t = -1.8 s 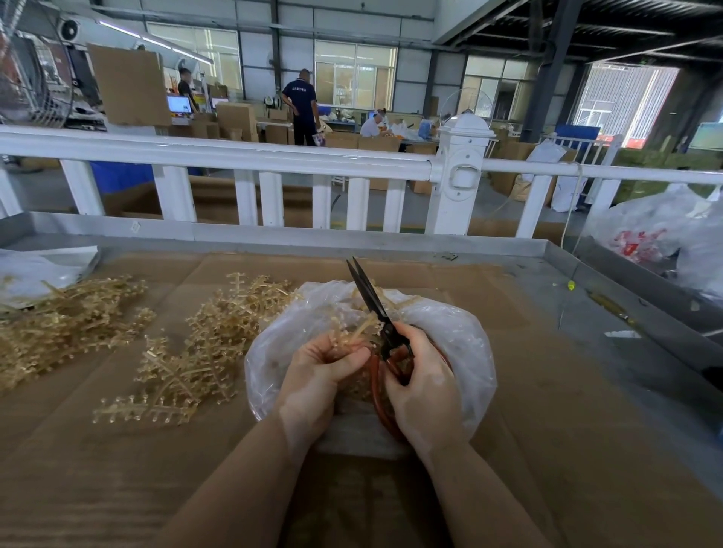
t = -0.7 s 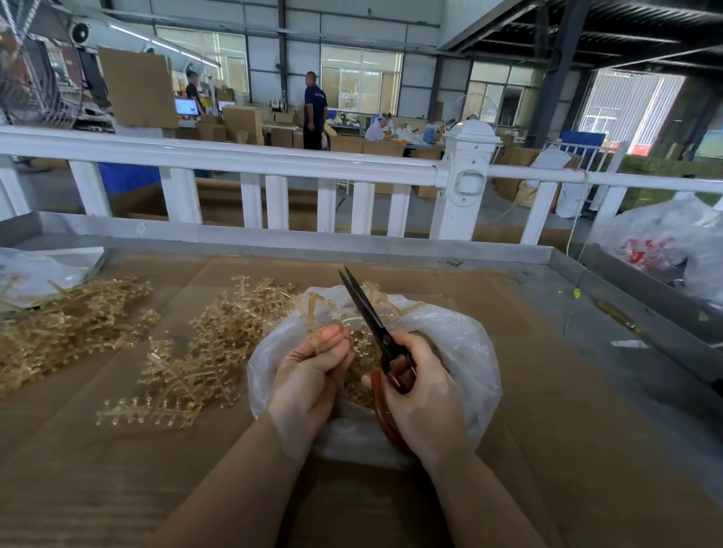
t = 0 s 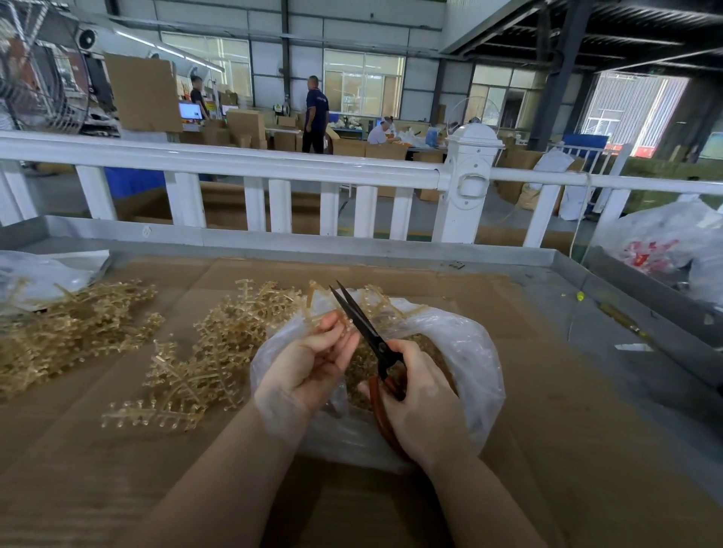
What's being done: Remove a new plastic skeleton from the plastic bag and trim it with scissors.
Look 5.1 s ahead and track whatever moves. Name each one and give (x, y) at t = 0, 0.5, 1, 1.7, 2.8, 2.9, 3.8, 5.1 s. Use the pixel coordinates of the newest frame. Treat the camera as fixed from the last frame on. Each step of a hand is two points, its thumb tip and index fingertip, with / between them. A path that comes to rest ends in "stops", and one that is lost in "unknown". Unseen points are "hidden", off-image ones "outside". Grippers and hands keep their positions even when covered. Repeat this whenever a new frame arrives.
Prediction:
scissors with red-brown handles: (385, 356) (390, 347) (395, 359) (399, 344) (419, 308) (430, 299) (409, 325) (393, 359)
golden plastic skeleton: (328, 310) (327, 307) (328, 305) (337, 320) (370, 326) (375, 326) (361, 318) (330, 303)
left hand: (348, 336)/(349, 319) (353, 337)/(348, 318) (352, 331)/(344, 317) (360, 343)/(354, 329) (382, 347)/(374, 341) (384, 355)/(371, 338) (363, 357)/(369, 329) (347, 332)/(343, 296)
right hand: (361, 380)/(380, 340) (356, 368)/(375, 339) (362, 379)/(381, 354) (372, 354)/(382, 333) (390, 311)/(407, 294) (398, 307)/(419, 291) (382, 341)/(396, 313) (359, 360)/(378, 357)

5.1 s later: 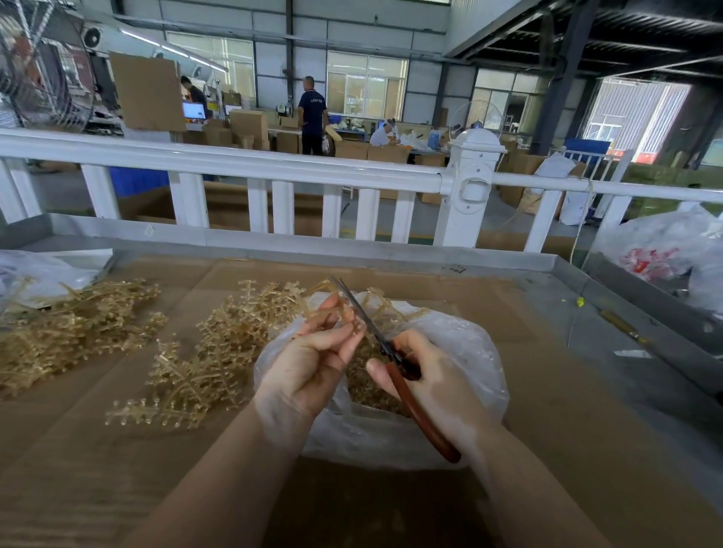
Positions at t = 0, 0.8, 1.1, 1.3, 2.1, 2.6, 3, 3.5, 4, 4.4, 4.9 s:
scissors with red-brown handles: (396, 362) (394, 361) (391, 360) (387, 360) (381, 361) (382, 358) (385, 358) (385, 365) (386, 377) stops
golden plastic skeleton: (336, 305) (309, 297) (312, 299) (311, 299) (312, 295) (311, 298) (314, 298) (316, 311) (319, 324) stops
left hand: (352, 334)/(348, 299) (347, 332)/(337, 293) (343, 331)/(335, 295) (338, 334)/(332, 294) (343, 337)/(338, 296) (341, 336)/(335, 295) (345, 334)/(340, 297) (345, 342)/(339, 311) (339, 343)/(343, 330) (337, 341)/(336, 324) (335, 346)/(334, 331)
right hand: (364, 362)/(382, 359) (361, 372)/(384, 359) (358, 374)/(383, 358) (355, 377)/(379, 358) (349, 371)/(375, 361) (358, 365)/(377, 352) (362, 365)/(381, 355) (363, 370)/(380, 351) (365, 390)/(381, 374) (361, 396)/(382, 376) (362, 391)/(384, 368)

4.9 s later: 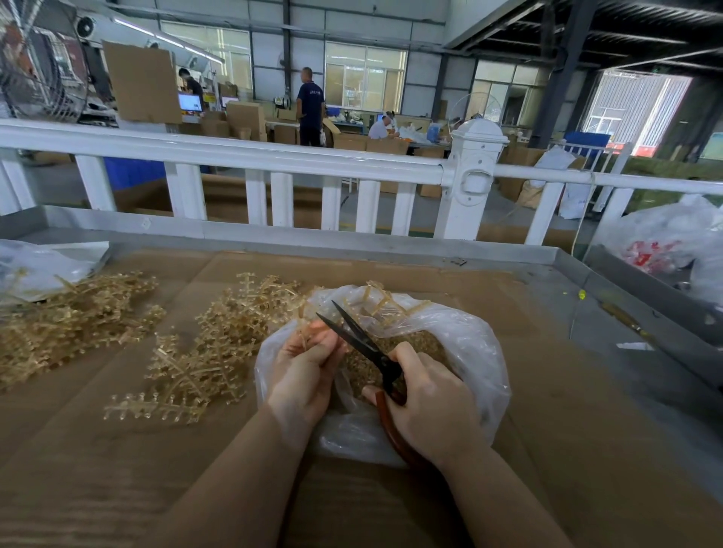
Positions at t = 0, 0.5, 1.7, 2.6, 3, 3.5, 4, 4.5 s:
golden plastic skeleton: (316, 319) (319, 319) (322, 322) (327, 320) (325, 325) (330, 324) stops
left hand: (335, 338)/(334, 323) (339, 340)/(341, 328) (346, 341)/(344, 330) (339, 329)/(341, 330) (332, 338)/(346, 330) (341, 335)/(353, 336) stops
right hand: (363, 384)/(385, 360) (365, 382)/(384, 358) (367, 379)/(384, 357) (370, 372)/(388, 351) (359, 379)/(378, 347) stops

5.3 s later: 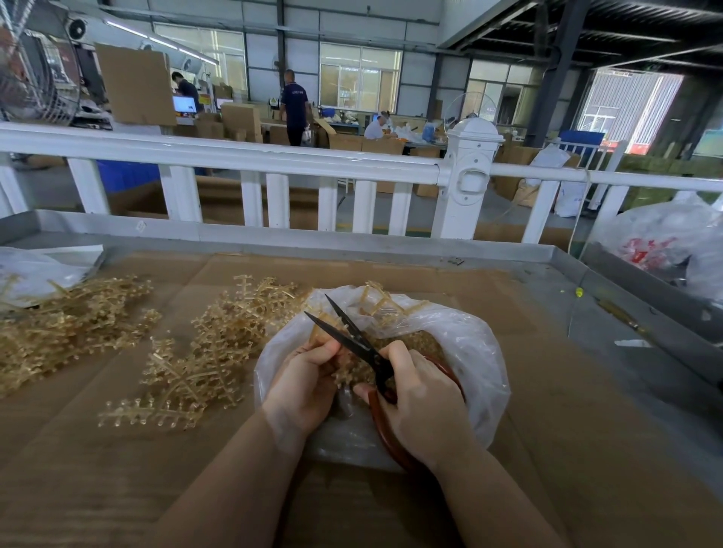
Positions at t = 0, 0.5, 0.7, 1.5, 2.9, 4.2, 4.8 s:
scissors with red-brown handles: (380, 365) (382, 362) (382, 363) (380, 365) (401, 314) (395, 330) (395, 356)
golden plastic skeleton: (329, 330) (332, 331) (332, 331) (334, 328) (359, 309) (363, 326) (356, 342)
left hand: (340, 349)/(357, 336) (342, 351)/(351, 341) (342, 350)/(351, 340) (345, 345)/(356, 336) (344, 323)/(354, 318) (367, 350)/(364, 337) (356, 357)/(349, 333)
right hand: (356, 381)/(377, 357) (362, 379)/(377, 351) (364, 379)/(378, 350) (359, 376)/(375, 349) (383, 318)/(399, 290) (379, 344)/(382, 311) (368, 366)/(379, 345)

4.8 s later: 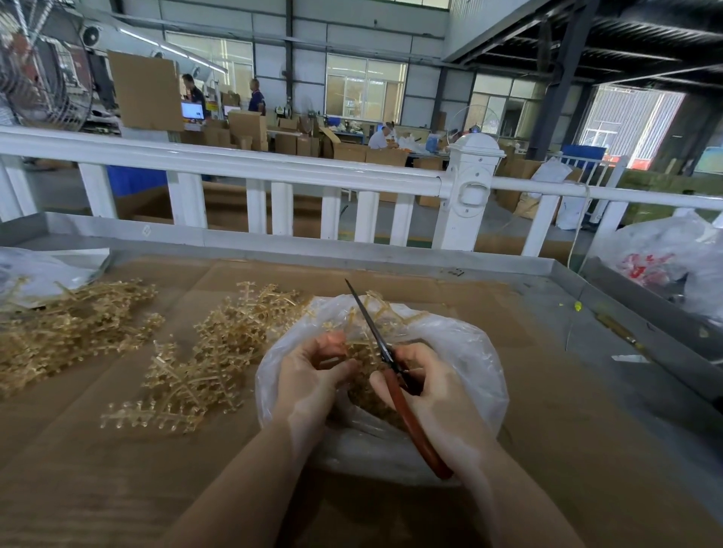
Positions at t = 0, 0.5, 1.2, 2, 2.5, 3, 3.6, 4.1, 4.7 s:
scissors with red-brown handles: (393, 365) (391, 373) (387, 377) (383, 380) (381, 383) (381, 384) (381, 379) (379, 374) (383, 373)
golden plastic skeleton: (356, 350) (331, 306) (335, 309) (341, 322) (342, 327) (344, 330) (350, 330) stops
left hand: (355, 365)/(349, 341) (332, 331)/(323, 301) (331, 339)/(328, 315) (342, 352)/(332, 327) (340, 356)/(333, 333) (337, 355)/(342, 342) (344, 359)/(353, 352) (346, 359)/(351, 350) (350, 357)/(351, 347)
right hand: (366, 374)/(377, 354) (365, 382)/(382, 368) (357, 394)/(379, 365) (370, 387)/(380, 372) (367, 391)/(375, 370) (364, 396)/(375, 368) (364, 387)/(379, 349) (358, 384)/(377, 346) (366, 377)/(376, 357)

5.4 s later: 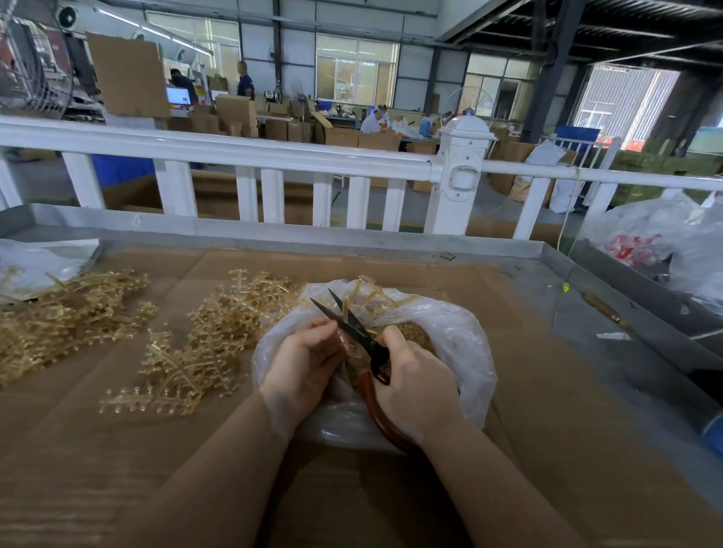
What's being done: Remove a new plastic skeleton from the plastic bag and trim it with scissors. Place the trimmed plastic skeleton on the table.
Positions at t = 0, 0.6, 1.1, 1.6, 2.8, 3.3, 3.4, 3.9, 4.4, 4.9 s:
scissors with red-brown handles: (376, 351) (380, 354) (372, 358) (368, 354) (371, 357) (362, 350) (362, 350) (363, 346) (392, 320) (403, 328)
golden plastic skeleton: (347, 320) (356, 326) (352, 331) (353, 338) (353, 337) (358, 332) (358, 332) (358, 328) (383, 267) (377, 294)
left hand: (342, 329)/(354, 318) (335, 331)/(341, 329) (334, 335)/(337, 331) (336, 335)/(348, 331) (336, 332)/(344, 331) (336, 332)/(340, 336) (336, 331)/(338, 336) (335, 322)/(340, 327) (347, 270)/(347, 256) (363, 309)/(359, 288)
right hand: (358, 356)/(371, 335) (362, 364)/(374, 345) (359, 365)/(368, 331) (352, 358)/(364, 329) (353, 361)/(367, 340) (338, 354)/(359, 335) (340, 353)/(359, 336) (338, 353)/(361, 333) (369, 326)/(382, 310) (388, 331)/(399, 314)

